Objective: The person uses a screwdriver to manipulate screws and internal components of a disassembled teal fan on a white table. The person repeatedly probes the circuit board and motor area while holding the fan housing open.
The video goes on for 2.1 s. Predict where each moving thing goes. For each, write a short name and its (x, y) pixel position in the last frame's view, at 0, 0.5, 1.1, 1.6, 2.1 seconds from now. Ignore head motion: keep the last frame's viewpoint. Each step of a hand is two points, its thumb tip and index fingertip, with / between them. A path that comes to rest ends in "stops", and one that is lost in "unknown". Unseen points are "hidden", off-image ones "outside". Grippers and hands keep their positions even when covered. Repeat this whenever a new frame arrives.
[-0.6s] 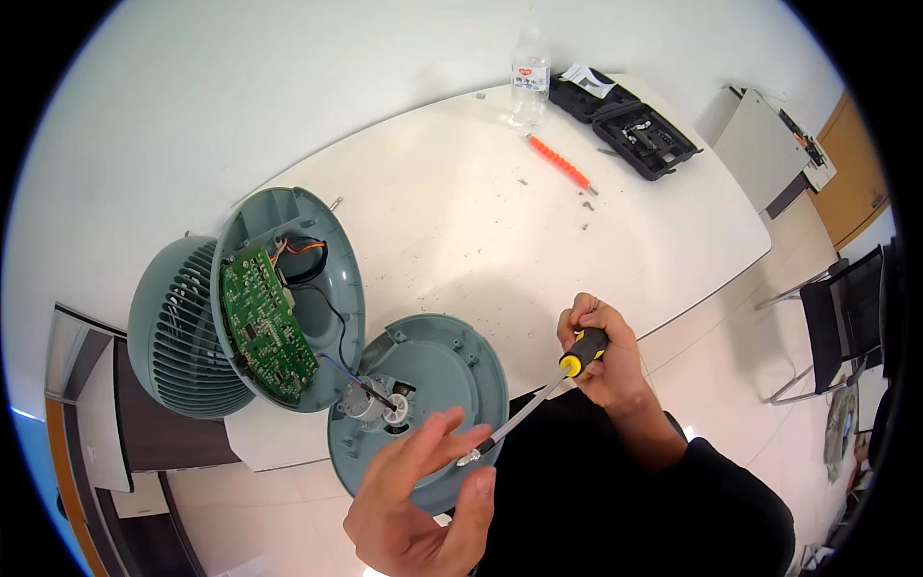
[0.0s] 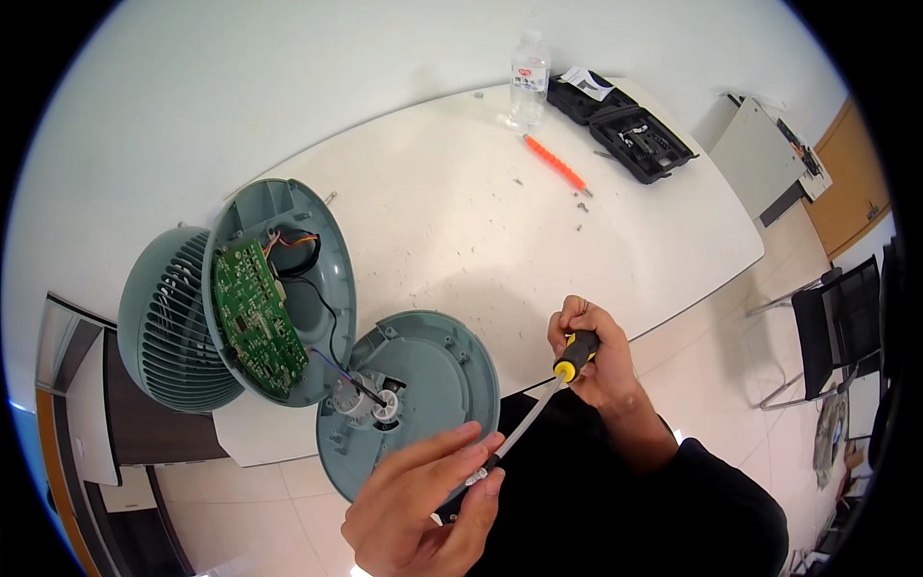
black and yellow screwdriver: (564, 372) (571, 377) (582, 355) (598, 272) (595, 256)
small silver screw: (476, 476) (494, 489) (431, 480) (402, 488) (560, 390)
left hand: (488, 467)/(465, 441) (498, 479)/(484, 465) (433, 486)/(425, 464) (397, 488)/(406, 486) (554, 396)/(553, 396)
right hand: (578, 316)/(570, 323) (583, 318)/(575, 326) (603, 311)/(600, 316) (634, 310)/(638, 293) (601, 314)/(612, 304)

